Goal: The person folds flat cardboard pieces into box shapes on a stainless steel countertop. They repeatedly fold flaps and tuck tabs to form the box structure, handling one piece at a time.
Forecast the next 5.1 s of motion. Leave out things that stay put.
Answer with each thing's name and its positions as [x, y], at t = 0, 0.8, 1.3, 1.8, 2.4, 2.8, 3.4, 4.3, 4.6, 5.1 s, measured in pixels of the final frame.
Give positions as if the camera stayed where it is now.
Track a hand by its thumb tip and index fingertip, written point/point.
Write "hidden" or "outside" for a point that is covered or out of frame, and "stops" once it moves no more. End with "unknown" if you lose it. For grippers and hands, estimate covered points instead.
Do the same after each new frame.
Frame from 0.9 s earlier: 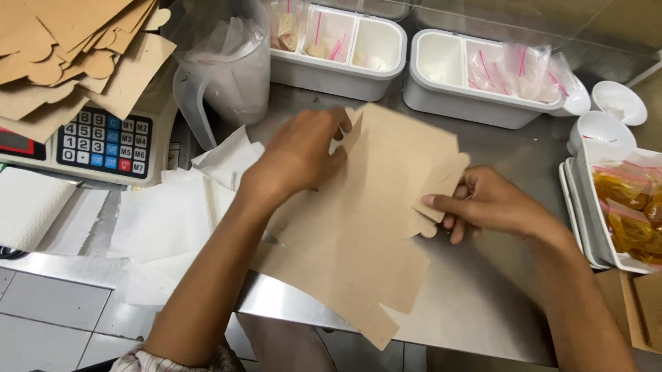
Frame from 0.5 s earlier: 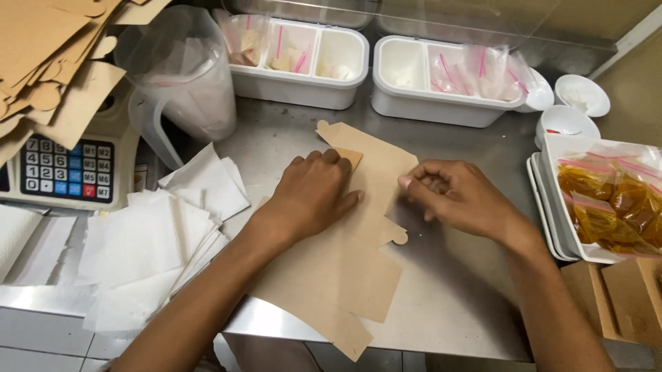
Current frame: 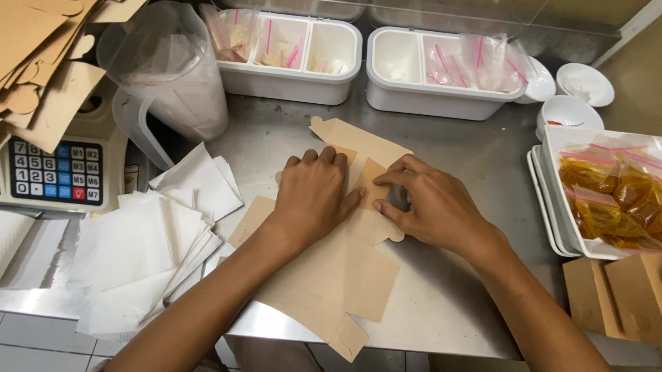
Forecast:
flat brown cardboard box blank: [333, 238] [323, 233] [337, 220] [341, 222] [337, 226] [321, 218] [318, 216] [304, 208] stops
left hand: [351, 190]/[336, 168] [320, 180]/[327, 151] [316, 162]/[338, 133] [341, 158]/[346, 109] [409, 245]/[373, 163] [380, 262]/[387, 145] [383, 233]/[378, 179] [363, 251]/[382, 179] [360, 239]/[384, 185] [363, 225]/[384, 183]
right hand: [386, 207]/[381, 184] [379, 212]/[385, 178] [419, 150]/[408, 155] [419, 163]/[425, 146] [418, 168]/[421, 157] [390, 197]/[389, 177] [405, 170]/[403, 159] [396, 181]/[390, 168] [391, 196]/[385, 167] [370, 237]/[370, 171]

